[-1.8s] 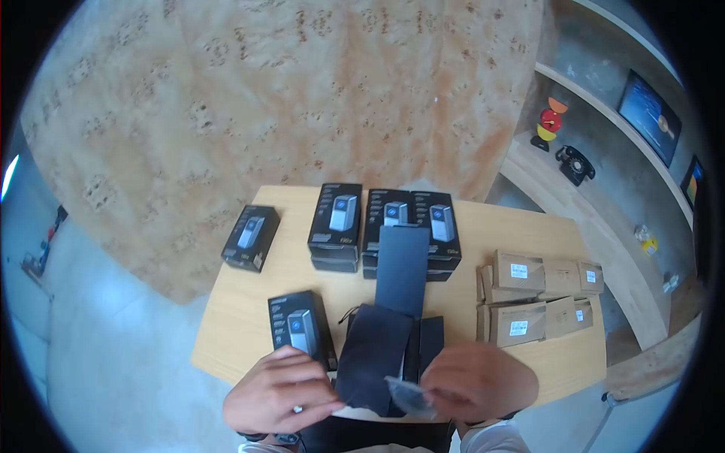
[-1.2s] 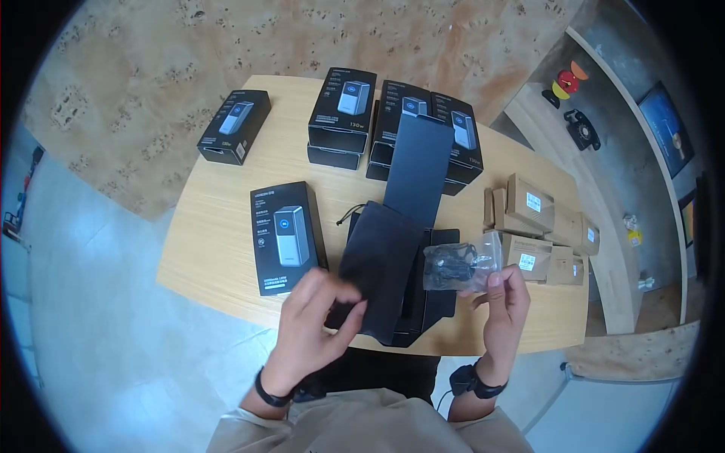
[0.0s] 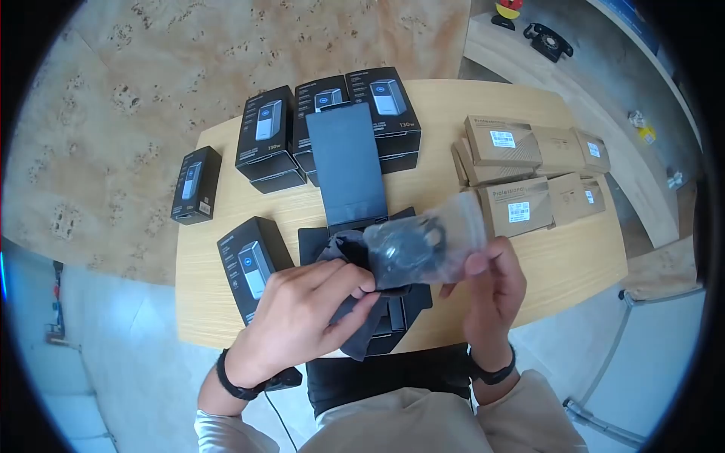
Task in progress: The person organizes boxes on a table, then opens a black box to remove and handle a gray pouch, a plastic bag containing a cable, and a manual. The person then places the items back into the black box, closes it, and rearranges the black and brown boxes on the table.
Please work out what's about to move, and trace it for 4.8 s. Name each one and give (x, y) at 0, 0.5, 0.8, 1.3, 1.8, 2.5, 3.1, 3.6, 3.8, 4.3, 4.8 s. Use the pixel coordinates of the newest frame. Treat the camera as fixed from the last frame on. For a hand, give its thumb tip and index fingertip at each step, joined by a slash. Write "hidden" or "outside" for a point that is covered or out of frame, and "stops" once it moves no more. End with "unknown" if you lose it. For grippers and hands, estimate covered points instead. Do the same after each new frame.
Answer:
clear plastic bag with cable: (425, 246) (379, 267) (377, 281) (351, 333) hidden hidden hidden hidden hidden hidden hidden
gray drawstring pouch: (353, 289) (354, 325) (367, 337) (366, 363) (329, 396) (379, 316) (355, 268) (355, 264) (356, 264) (357, 259) (362, 256)
black flip-lid box with smiley drawing: (379, 297) (379, 297) (379, 297) (379, 297) (379, 297) (347, 282) (366, 279) stops
left hand: (367, 299)/(363, 288) (365, 323)/(360, 312) (361, 331)/(361, 326) (358, 376)/(349, 372) (314, 421)/(300, 421) (358, 357)/(322, 307) (343, 317)/(318, 282) (343, 317)/(336, 288) (342, 315)/(336, 287) (347, 313)/(347, 295) (354, 312)/(351, 297)
right hand: (481, 259)/(473, 261) (411, 270)/(409, 261) (407, 282)/(404, 281) (383, 355)/(384, 340) (344, 452)/(359, 390) (403, 332)/(395, 309) (387, 238)/(376, 195) (385, 321)/(375, 298) (382, 317)/(377, 299) stops

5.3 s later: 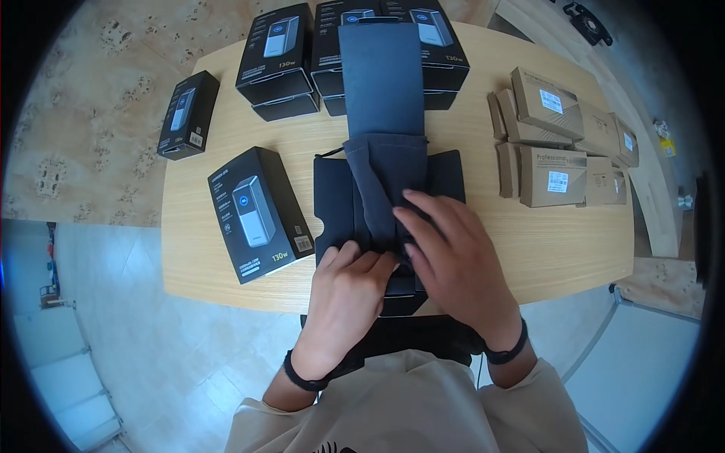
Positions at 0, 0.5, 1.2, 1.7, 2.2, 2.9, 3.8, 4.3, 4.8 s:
gray drawstring pouch: (385, 198) (383, 191) (390, 172) (378, 197) (385, 208) (384, 214) (380, 228) (389, 218) (393, 232)
left hand: (386, 272)/(392, 265) (389, 297)/(396, 283) (383, 290)/(382, 284) (381, 296)/(390, 280) (375, 293)/(373, 256) (402, 288)/(397, 253) (363, 301)/(349, 250) (374, 298)/(372, 256) (393, 316)/(379, 266)
right hand: (411, 247)/(412, 215) (404, 254)/(402, 240) (400, 244)/(409, 235) (390, 235)/(378, 189) (385, 261)/(392, 230) (400, 252)/(387, 211) (383, 264)/(377, 218) (391, 261)/(386, 238) (455, 229)/(453, 203)

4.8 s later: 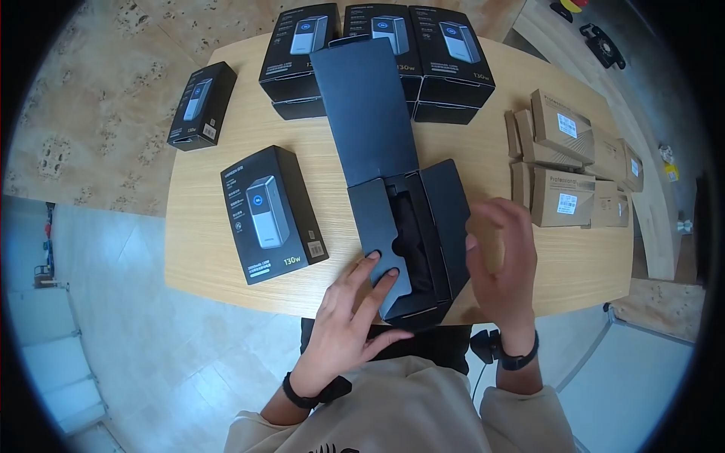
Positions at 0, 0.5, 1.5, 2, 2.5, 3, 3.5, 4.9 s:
black flip-lid box with smiley drawing: (408, 243) (409, 235) (414, 234) (420, 233) (428, 232) (419, 235) stops
left hand: (404, 325)/(395, 275) (400, 291)/(403, 256) (398, 294)/(414, 259) (397, 286)/(412, 250) (399, 296)/(415, 259) (387, 300)/(374, 236) (381, 308)/(407, 278) (380, 325)/(381, 326)
right hand: (472, 244)/(474, 218) (433, 259)/(429, 247) (447, 193)/(459, 138) (483, 217)/(486, 165) (467, 279)/(471, 224) (433, 305)/(434, 281) (433, 305)/(440, 296) (428, 253)/(430, 212)

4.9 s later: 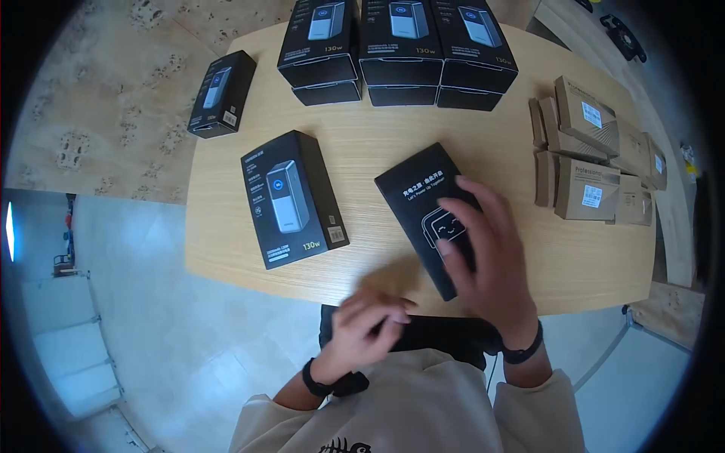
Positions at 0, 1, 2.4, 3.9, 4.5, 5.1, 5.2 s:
black flip-lid box with smiley drawing: (439, 221) (422, 268) (424, 270) hidden hidden hidden hidden
black 130W printed box sleeve: (292, 198) (304, 204) (314, 222) (411, 250) (411, 249) (392, 247) (372, 251)
left hand: (398, 313)/(398, 315) (273, 188)/(246, 175) (249, 202)/(248, 219) (361, 223)/(360, 196) (361, 224)/(358, 196) (324, 268)/(304, 231) (329, 287)/(306, 247)
right hand: (450, 241)/(452, 198) (423, 308)/(403, 275) (422, 308)/(406, 276) (455, 301)/(465, 258) (511, 255)/(494, 231) (458, 266)/(458, 246) (428, 267)/(433, 249)

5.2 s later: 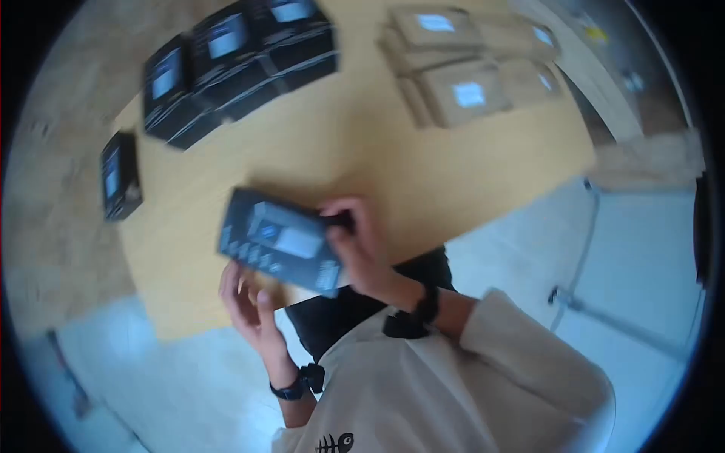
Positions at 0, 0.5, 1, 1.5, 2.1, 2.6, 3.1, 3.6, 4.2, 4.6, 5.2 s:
black 130W printed box sleeve: (284, 241) (259, 257) (249, 255) (187, 209) (171, 199) (167, 196) (151, 154) (137, 152) stops
black 130W printed box sleeve: (170, 82) (170, 82) (170, 82) (170, 82) (170, 82) (170, 82) (170, 82) (170, 82) (164, 88) (212, 206) (283, 242)
left hand: (262, 290)/(229, 266) (274, 302)/(223, 275) (278, 308)/(256, 278) (209, 257)/(178, 236) (187, 240)/(163, 223) (181, 235)/(157, 220) (158, 188)/(139, 175) (127, 146)/(107, 131) (177, 112)/(130, 107) (272, 253)/(184, 251) (254, 246)/(214, 216)
right hand: (330, 229)/(329, 212) (307, 264)/(303, 236) (300, 273)/(293, 264) (296, 283)/(291, 281) (297, 284)/(291, 287) (299, 284)/(292, 286) (296, 282)/(292, 286) (293, 287)/(288, 287) (295, 287)/(289, 286) (285, 260)/(286, 190) (315, 237)/(297, 190)

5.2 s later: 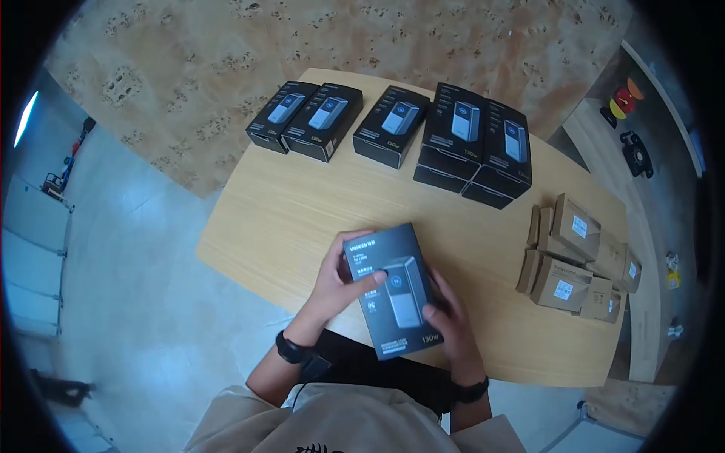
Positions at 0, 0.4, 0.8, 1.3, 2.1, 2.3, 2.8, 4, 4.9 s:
black 130W printed box sleeve: (393, 291) (377, 263) (335, 241) (319, 223) (301, 216) stops
black flip-lid box with smiley drawing: hidden hidden (422, 300) (445, 273) (434, 268) (430, 266) (428, 284) (427, 288) (429, 282)
left hand: (385, 280)/(367, 232) (349, 241)/(334, 241) (299, 222)/(294, 219) (289, 200)/(263, 179) (360, 280)/(352, 259) (411, 302)/(398, 256) (401, 321)/(399, 266) (420, 300)/(420, 243) (378, 286)/(395, 261)
right hand: (424, 308)/(430, 267) (418, 302)/(436, 267) (458, 313)/(465, 286) (470, 312)/(483, 296) (435, 316)/(454, 312) (433, 316)/(451, 310) (470, 312)/(460, 309) (448, 284)/(467, 249) (473, 308)/(489, 281)

